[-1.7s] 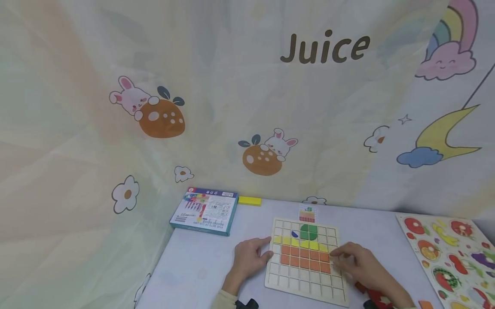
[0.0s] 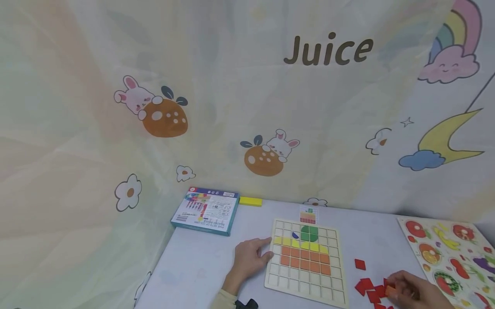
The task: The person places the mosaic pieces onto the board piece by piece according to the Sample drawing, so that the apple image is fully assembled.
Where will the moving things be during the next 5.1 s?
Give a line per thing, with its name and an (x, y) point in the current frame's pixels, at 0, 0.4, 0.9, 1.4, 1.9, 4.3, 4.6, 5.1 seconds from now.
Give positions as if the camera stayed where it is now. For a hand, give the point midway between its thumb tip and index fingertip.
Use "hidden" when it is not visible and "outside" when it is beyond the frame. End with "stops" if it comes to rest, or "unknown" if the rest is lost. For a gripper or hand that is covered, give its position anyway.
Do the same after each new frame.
orange square tile: (391, 291) (357, 263) (306, 243) (281, 247) (277, 248) stops
orange square tile: hidden hidden hidden hidden hidden hidden (362, 268) (305, 258)
right hand: (388, 288) (356, 262) (308, 245) (281, 249) (278, 252) unknown

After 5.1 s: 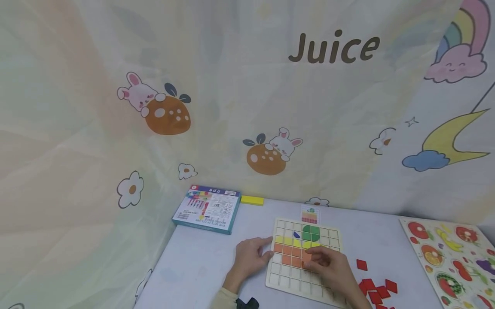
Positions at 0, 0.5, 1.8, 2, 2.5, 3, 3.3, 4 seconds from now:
orange square tile: (306, 257) (282, 257) (277, 257) stops
right hand: (306, 259) (281, 261) (309, 251) (344, 252) (377, 268) (370, 265) (365, 266) (357, 263)

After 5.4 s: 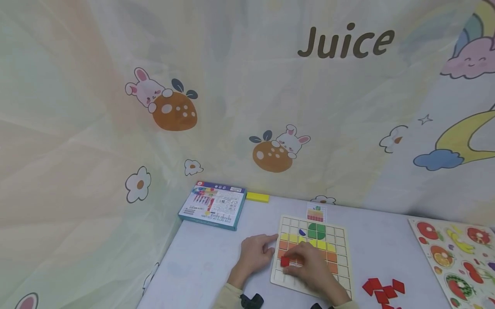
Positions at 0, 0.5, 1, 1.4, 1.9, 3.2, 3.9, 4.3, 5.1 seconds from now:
red square tile: (374, 284) (374, 284) (374, 284) (375, 285) (376, 286) (352, 261) (307, 263) (293, 268) (291, 267)
right hand: (284, 265) (283, 268) (286, 265) (344, 267) (381, 291) (352, 256) (308, 265) (294, 272) (292, 270)

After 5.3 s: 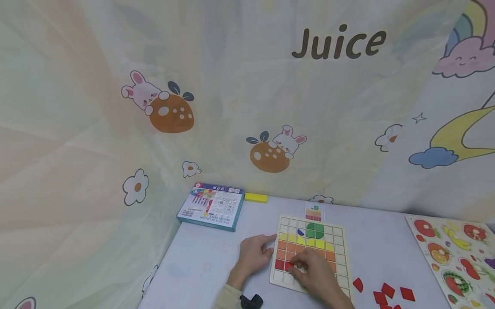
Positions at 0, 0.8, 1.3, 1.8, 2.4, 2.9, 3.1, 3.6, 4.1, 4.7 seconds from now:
red square tile: (388, 290) hidden hidden (381, 287) (375, 286) (342, 268) (328, 267) (301, 269) stops
right hand: (290, 270) (341, 265) unknown

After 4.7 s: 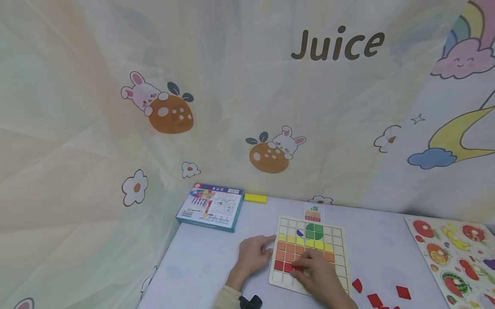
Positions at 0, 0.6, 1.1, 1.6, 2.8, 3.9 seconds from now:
red square tile: (404, 293) (404, 293) (402, 292) (405, 291) (329, 272) (309, 272)
right hand: (292, 273) (317, 264) (401, 288) (407, 299) (330, 275) (314, 274)

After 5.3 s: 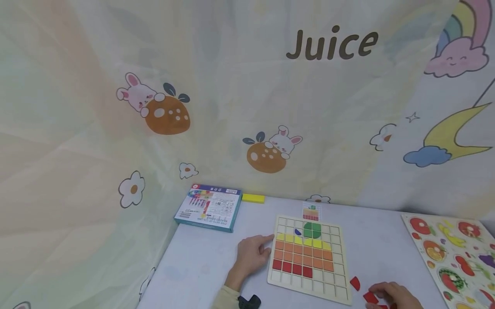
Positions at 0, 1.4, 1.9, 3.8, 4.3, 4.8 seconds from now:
red square tile: (370, 298) (321, 273) (320, 274) stops
red square tile: hidden hidden hidden hidden (370, 275) (338, 276)
right hand: (369, 302) (320, 276) (322, 276) unknown

